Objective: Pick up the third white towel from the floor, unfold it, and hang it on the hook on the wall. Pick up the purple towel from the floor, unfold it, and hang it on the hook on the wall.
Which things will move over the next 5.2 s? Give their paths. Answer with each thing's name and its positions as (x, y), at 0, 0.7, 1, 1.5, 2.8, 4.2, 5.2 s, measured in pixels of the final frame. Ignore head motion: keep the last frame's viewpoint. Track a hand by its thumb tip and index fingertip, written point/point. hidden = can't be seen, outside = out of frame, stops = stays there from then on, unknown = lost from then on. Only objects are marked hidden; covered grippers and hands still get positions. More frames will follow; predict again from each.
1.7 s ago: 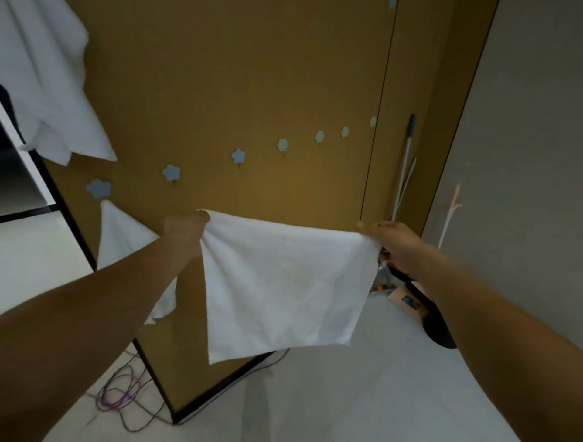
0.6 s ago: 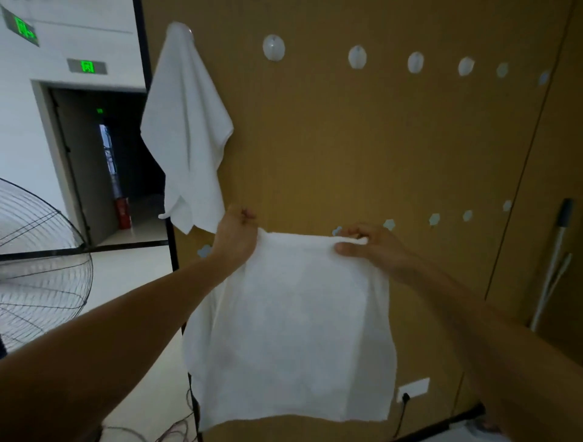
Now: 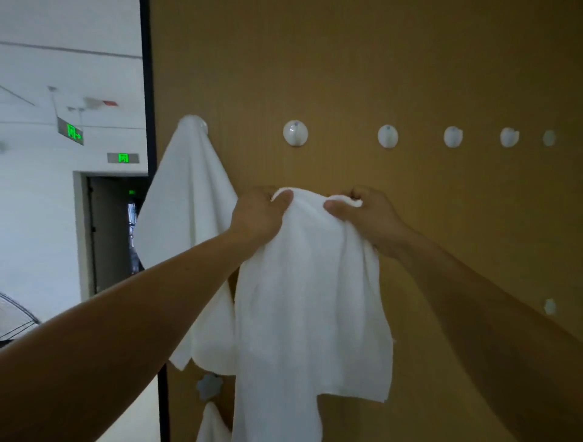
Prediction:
white towel: (308, 305) (334, 223) (329, 224) (352, 225) (325, 269) stops
left hand: (289, 188)/(288, 205) (278, 133)/(269, 138) (291, 143)/(272, 128) (307, 152)/(294, 167) outside/(339, 401) unknown
right hand: (327, 202)/(337, 210) (307, 127)/(315, 134) (314, 134)/(321, 124) (302, 161)/(304, 173) outside/(411, 437) unknown

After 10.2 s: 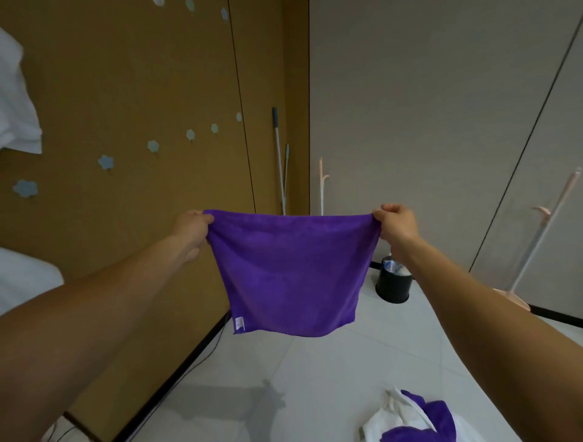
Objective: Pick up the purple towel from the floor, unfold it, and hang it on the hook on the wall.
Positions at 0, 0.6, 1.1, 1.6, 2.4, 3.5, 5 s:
purple towel: (291, 272) (277, 290) (278, 284) (267, 280) (264, 267) (263, 279) (118, 293)
left hand: (211, 219)/(212, 217) (290, 246)/(284, 234) (260, 222)/(267, 216) (249, 262)/(257, 253) (259, 211)/(260, 212) (190, 243)/(193, 248) (43, 226)/(52, 228)
right hand: (374, 213)/(376, 210) (291, 224)/(277, 208) (286, 250)/(287, 237) (294, 210)/(297, 199) (293, 247)/(288, 261) (318, 228)/(321, 230) (197, 281)/(202, 274)

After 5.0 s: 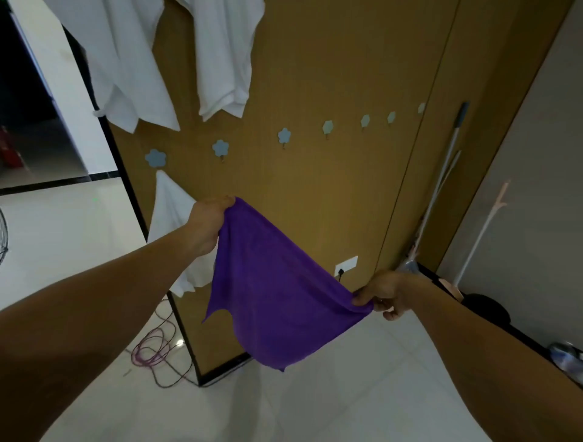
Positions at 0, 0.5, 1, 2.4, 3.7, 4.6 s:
purple towel: (275, 292) (300, 258) (296, 238) (242, 199) (247, 180) (292, 185)
left hand: (234, 197)/(239, 201) (231, 208)/(227, 207) (217, 205)/(208, 211) (206, 160)/(205, 159) (231, 146)/(229, 149) (278, 158)/(275, 169)
right hand: (354, 312)/(360, 303) (370, 211)/(367, 206) (332, 201)/(338, 194) (240, 164)/(241, 161) (251, 144)/(256, 148) (291, 158)/(294, 162)

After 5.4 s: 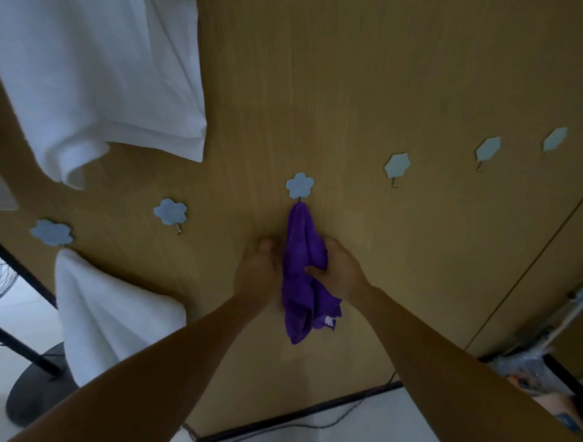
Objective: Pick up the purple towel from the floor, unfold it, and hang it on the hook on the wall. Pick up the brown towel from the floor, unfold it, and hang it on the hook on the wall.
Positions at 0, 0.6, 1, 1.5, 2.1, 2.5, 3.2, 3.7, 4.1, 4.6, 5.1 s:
left hand: (277, 256)/(274, 242) (268, 272)/(261, 257) (287, 279)/(284, 260) outside/(323, 429) unknown
right hand: (306, 267)/(315, 237) (315, 278)/(327, 238) (311, 289)/(319, 264) outside unknown

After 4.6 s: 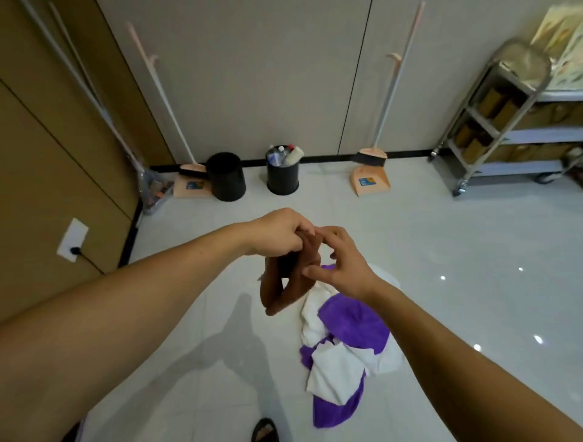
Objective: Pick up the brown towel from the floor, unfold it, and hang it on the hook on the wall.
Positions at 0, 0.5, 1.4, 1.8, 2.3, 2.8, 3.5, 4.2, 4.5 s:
brown towel: (290, 273) (230, 265) (92, 440) outside outside outside outside outside outside
left hand: (299, 244)/(315, 250) (137, 154)/(164, 164) outside outside outside unknown
right hand: (303, 269)/(303, 235) (237, 230)/(242, 212) (17, 259)/(50, 209) (8, 288)/(33, 359) outside outside outside outside outside

